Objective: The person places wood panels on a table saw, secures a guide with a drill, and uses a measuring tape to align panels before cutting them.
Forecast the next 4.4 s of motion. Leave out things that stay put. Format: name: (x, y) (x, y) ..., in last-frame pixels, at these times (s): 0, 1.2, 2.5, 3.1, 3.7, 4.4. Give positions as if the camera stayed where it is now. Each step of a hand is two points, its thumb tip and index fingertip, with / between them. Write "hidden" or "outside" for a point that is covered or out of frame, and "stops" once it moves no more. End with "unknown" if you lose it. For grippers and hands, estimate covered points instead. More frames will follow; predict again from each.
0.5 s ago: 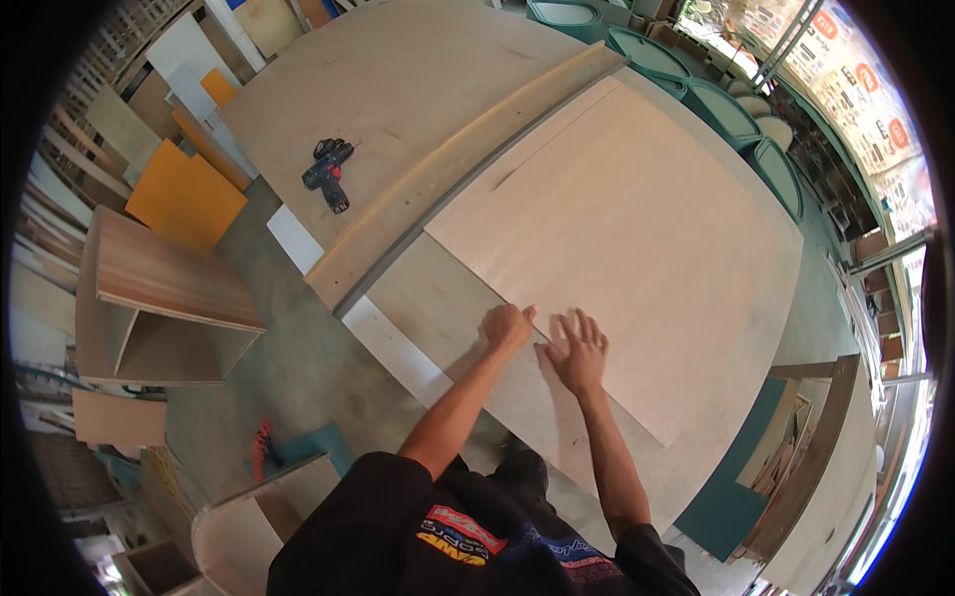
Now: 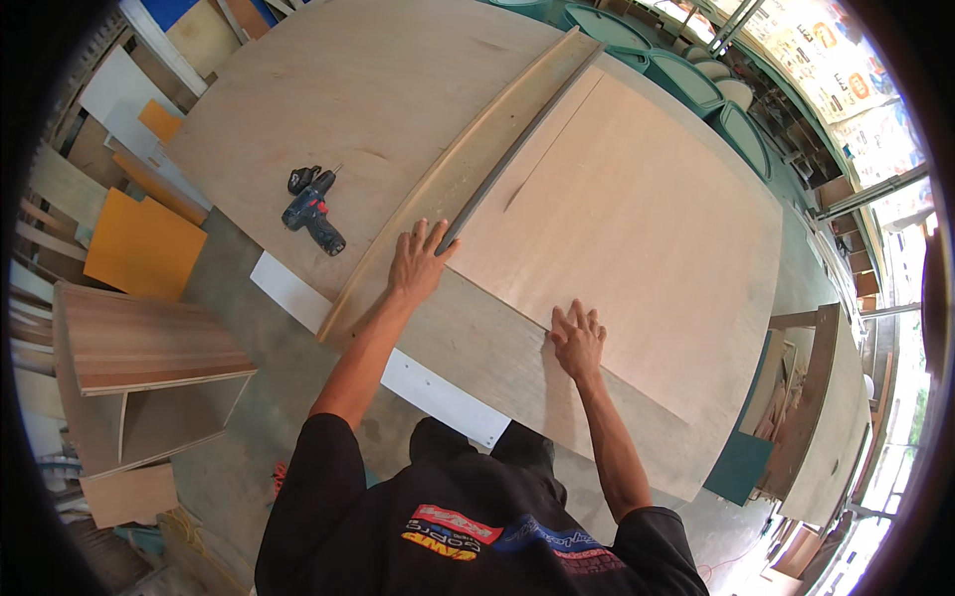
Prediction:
large plywood panel: (634, 231) (638, 202) (678, 184) stops
narrow plywood strip: (519, 158) (545, 128) (610, 81) (669, 199) (736, 375) (743, 386)
left hand: (438, 264)/(456, 241) (479, 203)/(496, 181) (576, 132)/(552, 116) (608, 331)/(583, 303) (571, 391)/(567, 386) (470, 370)/(465, 371)
right hand: (556, 335)/(557, 310) (590, 276)/(593, 252) (621, 265)/(642, 249) (654, 285)/(641, 276) (696, 401)/(712, 412) (711, 424)/(726, 426)

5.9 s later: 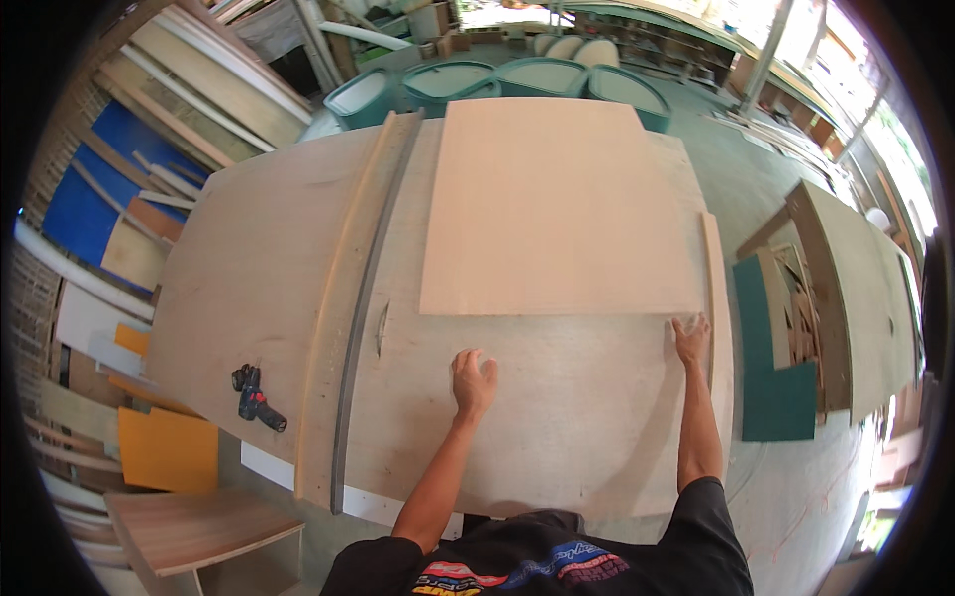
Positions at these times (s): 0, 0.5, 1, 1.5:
large plywood panel: (555, 204) (558, 204) (561, 200) (567, 248)
left hand: (491, 361)/(480, 353) (471, 299)/(432, 298) (468, 306)/(440, 311) (460, 370)/(450, 378)
right hand: (676, 320)/(702, 312) (674, 299)/(698, 288) (684, 286)/(703, 286) (718, 329)/(732, 349)

